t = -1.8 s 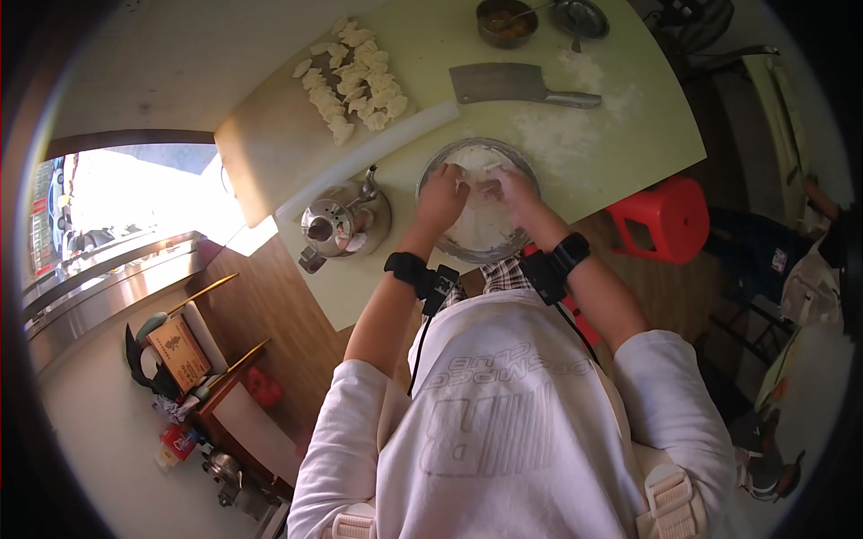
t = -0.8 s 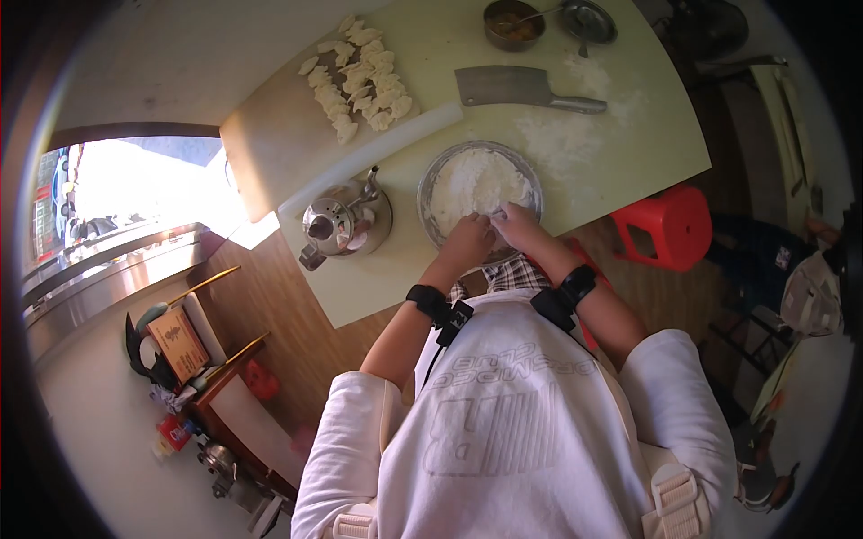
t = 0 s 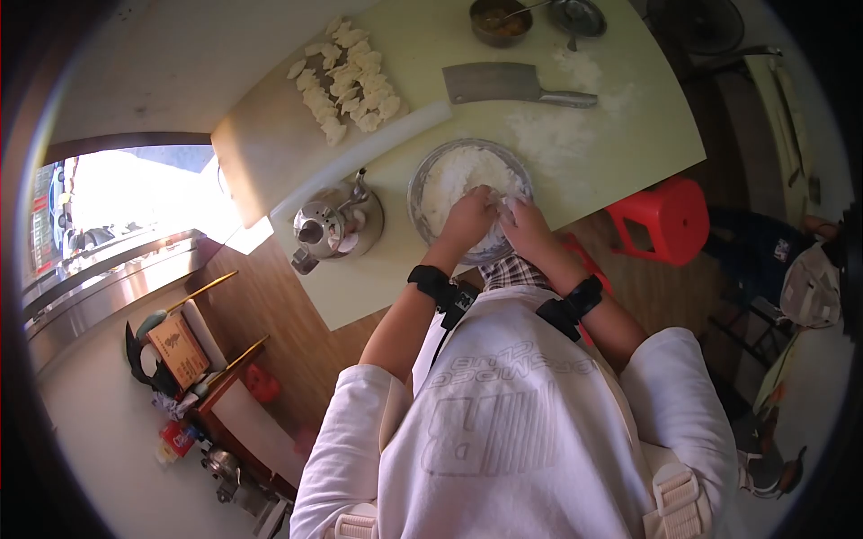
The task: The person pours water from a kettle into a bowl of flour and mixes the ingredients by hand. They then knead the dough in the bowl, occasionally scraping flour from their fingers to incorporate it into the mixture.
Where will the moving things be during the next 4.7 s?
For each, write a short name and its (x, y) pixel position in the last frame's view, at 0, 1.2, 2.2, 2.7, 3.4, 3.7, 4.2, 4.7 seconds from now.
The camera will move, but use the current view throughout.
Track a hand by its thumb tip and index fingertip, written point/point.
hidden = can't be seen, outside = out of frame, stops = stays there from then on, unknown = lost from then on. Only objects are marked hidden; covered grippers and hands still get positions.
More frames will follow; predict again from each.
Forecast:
left hand: (492, 205)/(487, 193) (427, 228)/(425, 227) (455, 243)/(455, 211) (447, 238)/(437, 203) (482, 213)/(455, 180) (482, 206)/(452, 175) (483, 207)/(457, 181) (484, 209)/(458, 178)
right hand: (502, 213)/(505, 207) (499, 224)/(506, 226) (495, 204)/(502, 189) (462, 228)/(464, 182) (477, 208)/(470, 170) (477, 204)/(473, 169) (480, 208)/(470, 171) (486, 217)/(480, 177)

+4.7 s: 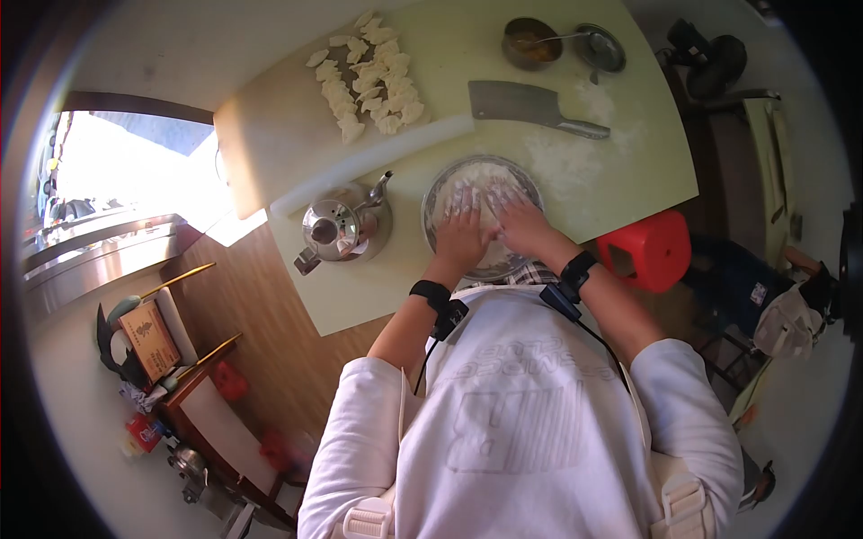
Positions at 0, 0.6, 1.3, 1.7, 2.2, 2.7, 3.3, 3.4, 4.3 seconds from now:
left hand: (496, 226)/(473, 193) (507, 221)/(496, 187) (524, 229)/(508, 194) (528, 251)/(522, 223) (506, 237)/(498, 201) (513, 248)/(509, 216) (503, 222)/(493, 188) (506, 213)/(493, 180) (513, 230)/(507, 201)
right hand: (496, 233)/(494, 194) (507, 241)/(515, 209) (545, 208)/(558, 175) (543, 211)/(554, 178) (520, 235)/(523, 212) (516, 225)/(517, 196) (515, 220)/(518, 188) stops

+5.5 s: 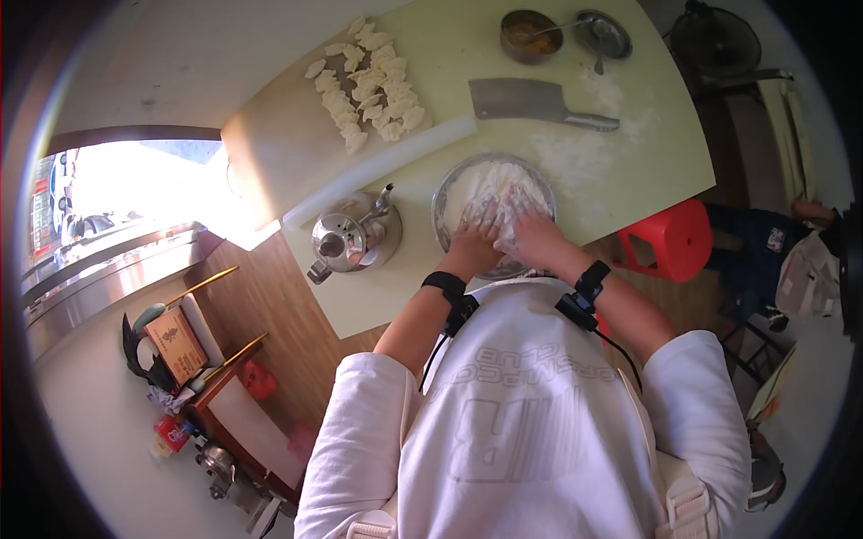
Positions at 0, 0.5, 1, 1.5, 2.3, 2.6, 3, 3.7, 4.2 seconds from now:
left hand: (503, 246)/(497, 215) (502, 256)/(492, 217) (507, 260)/(500, 223) (538, 233)/(525, 195) (502, 261)/(503, 226) (513, 261)/(508, 226) (505, 270)/(506, 241) (482, 245)/(474, 215) (482, 244)/(477, 219)
right hand: (499, 245)/(513, 208) (504, 255)/(519, 216) (506, 263)/(516, 229) (538, 239)/(550, 203) (520, 228)/(528, 193) (529, 226)/(537, 194) (515, 226)/(519, 196) (491, 236)/(492, 207) (507, 263)/(509, 233)

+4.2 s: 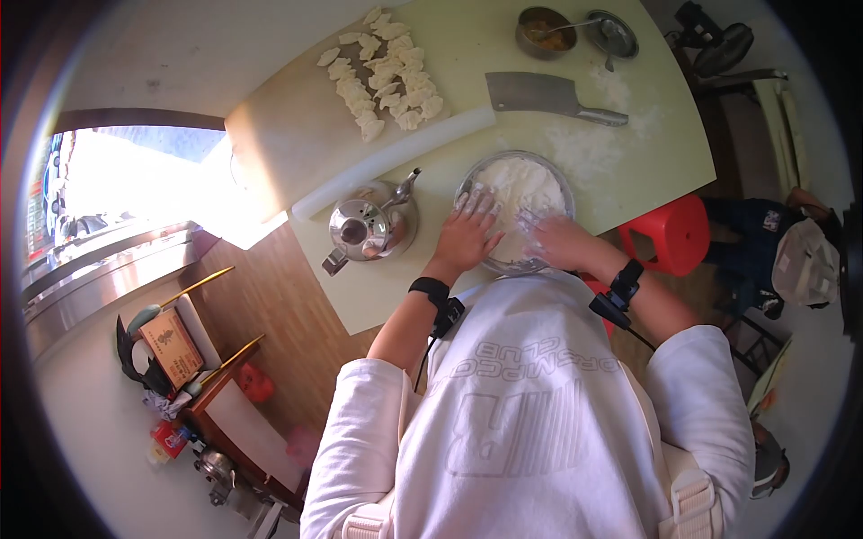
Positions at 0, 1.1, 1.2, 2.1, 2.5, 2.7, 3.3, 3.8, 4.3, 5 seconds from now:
steel mixing bowl of flour: (514, 212) (515, 212) (515, 212) (516, 221) (516, 215) (517, 209) (520, 206) (519, 207) (522, 198) (526, 185)
left hand: (503, 233)/(496, 209) (518, 225)/(499, 195) (518, 226)/(500, 198) (496, 215)/(494, 200) (493, 221)/(490, 211) (495, 218)/(492, 208) (497, 214)/(495, 202) (511, 234)/(496, 197) (508, 233)/(500, 209) (522, 218)/(504, 191)
right hand: (529, 251)/(528, 222) (520, 219)/(522, 185) (513, 215)/(516, 185) (516, 217)/(518, 182) (506, 212)/(505, 177) (504, 213)/(501, 187) (533, 258)/(525, 237) (537, 222)/(535, 195) (524, 193)/(526, 173) (533, 191)/(542, 164)

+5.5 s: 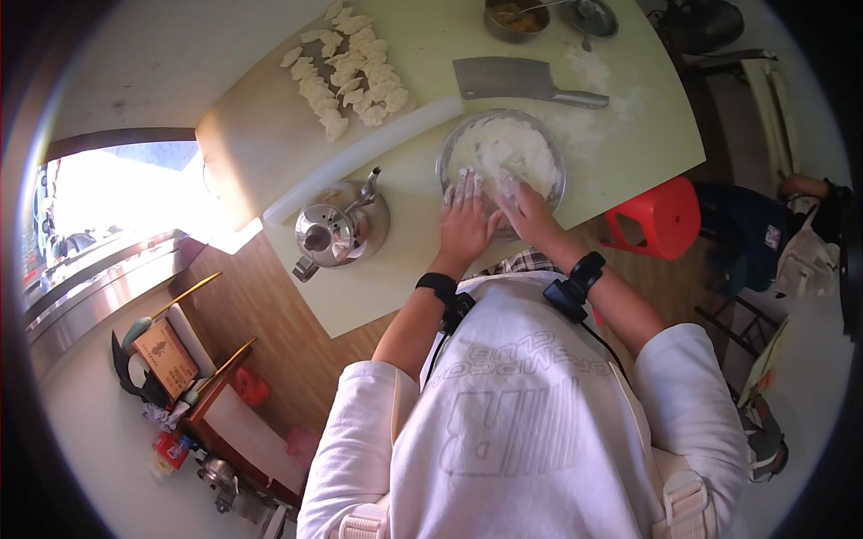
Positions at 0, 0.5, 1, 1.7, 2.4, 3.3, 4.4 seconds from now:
left hand: (497, 212)/(477, 179) (482, 208)/(470, 178) (464, 207)/(457, 181) (474, 214)/(463, 188) (453, 213)/(437, 186) (478, 158)/(478, 155) (503, 166)/(507, 158)
right hand: (500, 200)/(504, 177) (482, 238)/(488, 211) (497, 214)/(498, 182) (482, 199)/(489, 164) (493, 188)/(489, 179) (549, 141)/(502, 154) (538, 139)/(516, 148)

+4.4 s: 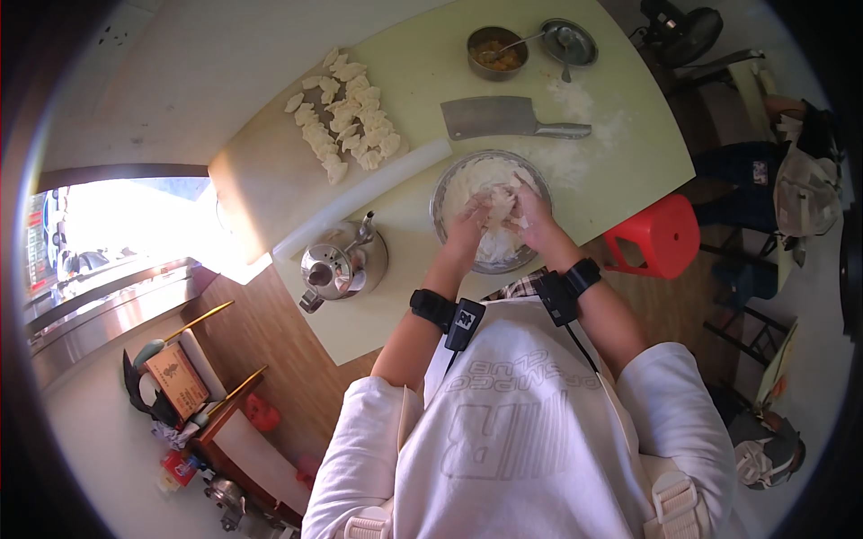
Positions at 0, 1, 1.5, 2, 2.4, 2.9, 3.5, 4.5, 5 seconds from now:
left hand: (486, 204)/(491, 194) (462, 221)/(453, 200) (491, 253)/(471, 215) (499, 256)/(469, 227) (498, 247)/(493, 230) (497, 255)/(484, 222) (496, 266)/(480, 237) (485, 237)/(484, 237) (484, 246)/(481, 220)
right hand: (518, 175)/(499, 185) (503, 191)/(499, 191) (504, 240)/(511, 196) (519, 240)/(518, 212) (517, 232)/(516, 222) (505, 244)/(498, 221) (520, 235)/(526, 227) (506, 226)/(513, 219) (500, 230)/(502, 223)

